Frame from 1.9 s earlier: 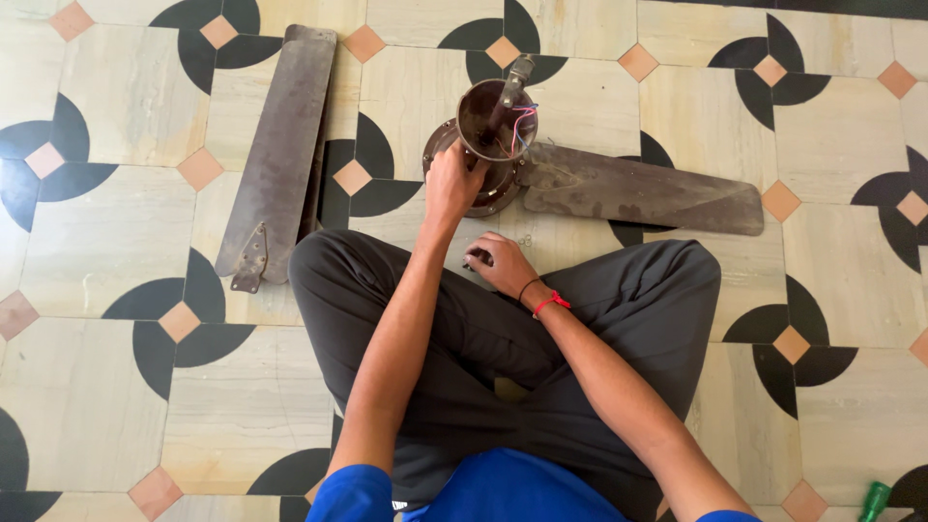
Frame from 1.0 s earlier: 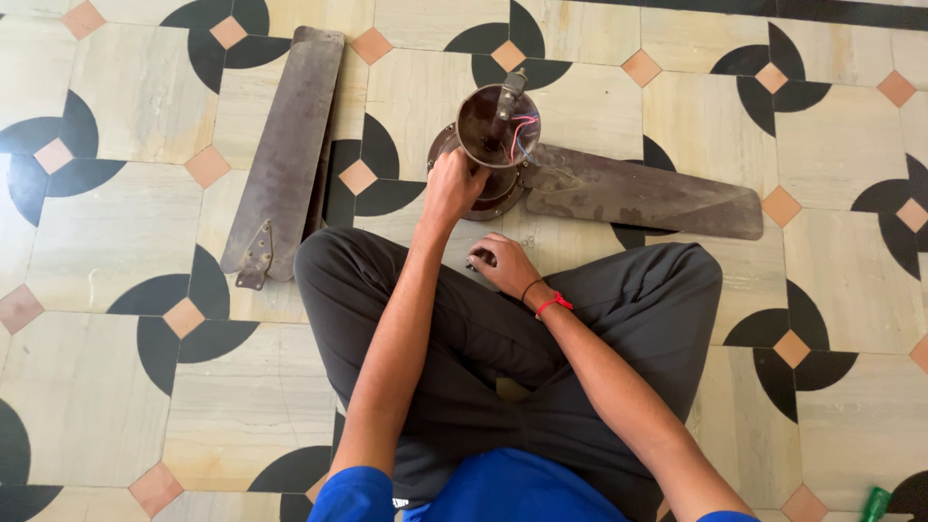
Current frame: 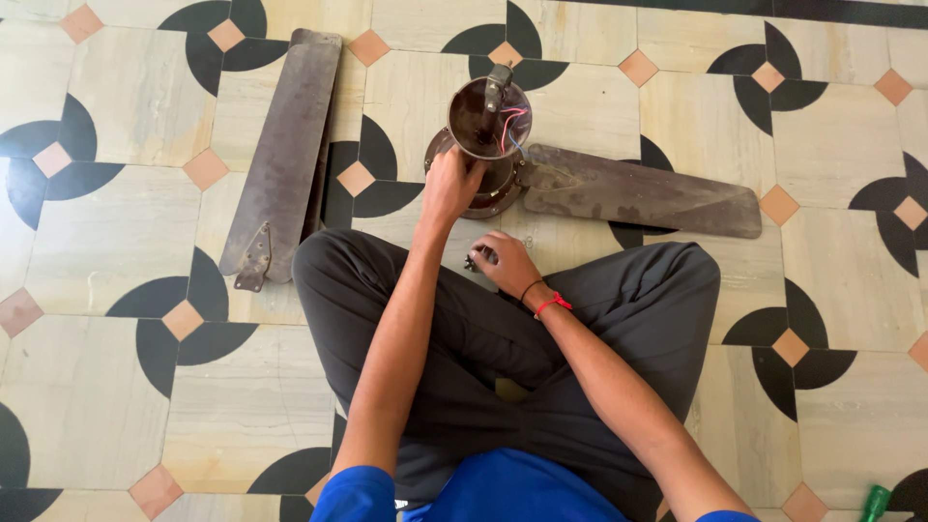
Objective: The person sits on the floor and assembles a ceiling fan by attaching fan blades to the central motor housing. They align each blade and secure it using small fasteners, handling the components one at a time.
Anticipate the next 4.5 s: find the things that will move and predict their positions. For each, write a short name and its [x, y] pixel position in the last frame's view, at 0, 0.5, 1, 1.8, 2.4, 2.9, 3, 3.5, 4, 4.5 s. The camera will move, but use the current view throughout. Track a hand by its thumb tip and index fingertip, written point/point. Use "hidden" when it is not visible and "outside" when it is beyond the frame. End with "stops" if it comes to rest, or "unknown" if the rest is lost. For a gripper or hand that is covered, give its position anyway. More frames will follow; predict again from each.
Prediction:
left hand: [484, 158]/[475, 153] [492, 152]/[477, 131] [487, 154]/[487, 135] [480, 156]/[480, 149] [483, 160]/[478, 161] [484, 155]/[475, 156] [484, 153]/[476, 153] stops
right hand: [473, 254]/[475, 251] [482, 247]/[489, 246] [536, 232]/[550, 152] [554, 236]/[550, 160] [554, 240]/[549, 165] [553, 233]/[552, 156] [552, 232]/[552, 155] [541, 195]/[552, 167] [523, 186]/[531, 175] [524, 189]/[528, 175]

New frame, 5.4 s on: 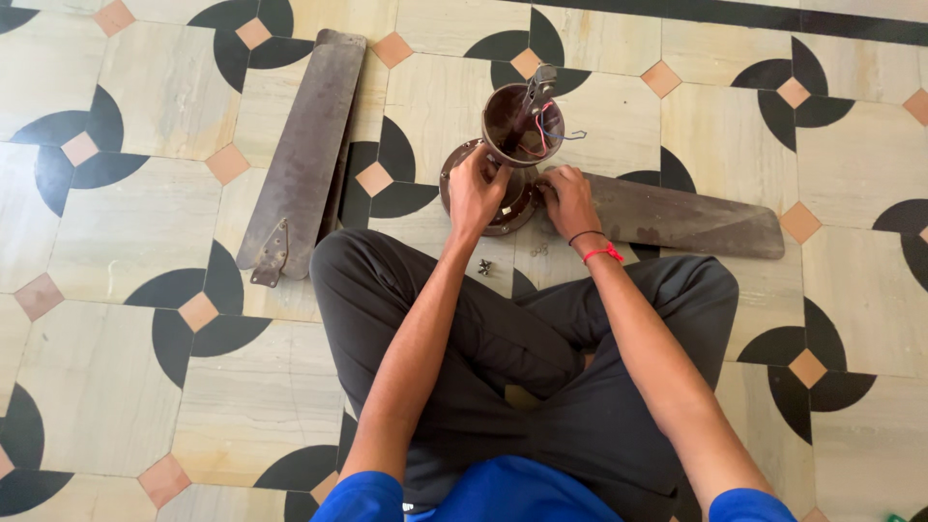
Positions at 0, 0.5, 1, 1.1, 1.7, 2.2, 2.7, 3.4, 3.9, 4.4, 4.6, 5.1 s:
brown ceiling fan motor with downrod and canopy: [506, 158] [507, 157] [506, 156] [506, 157] [505, 153] [500, 144] [501, 140] [509, 177] stops
brown metal fan blade: [661, 215] [659, 216] [658, 214] [658, 215] [659, 215] [662, 210] [656, 205] [669, 239] stops
left hand: [509, 162]/[500, 158] [508, 162]/[499, 158] [507, 162]/[498, 159] [506, 162]/[498, 158] [507, 161]/[499, 154] [505, 151]/[491, 144] [508, 148]/[495, 124] [513, 181]/[496, 170] [514, 179]/[497, 170] stops
right hand: [543, 188]/[539, 179] [535, 184]/[546, 185] [538, 184]/[541, 181] [539, 185]/[541, 181] [540, 187]/[541, 175] [537, 189]/[539, 179] [534, 182]/[537, 176] [538, 208]/[549, 203] stops

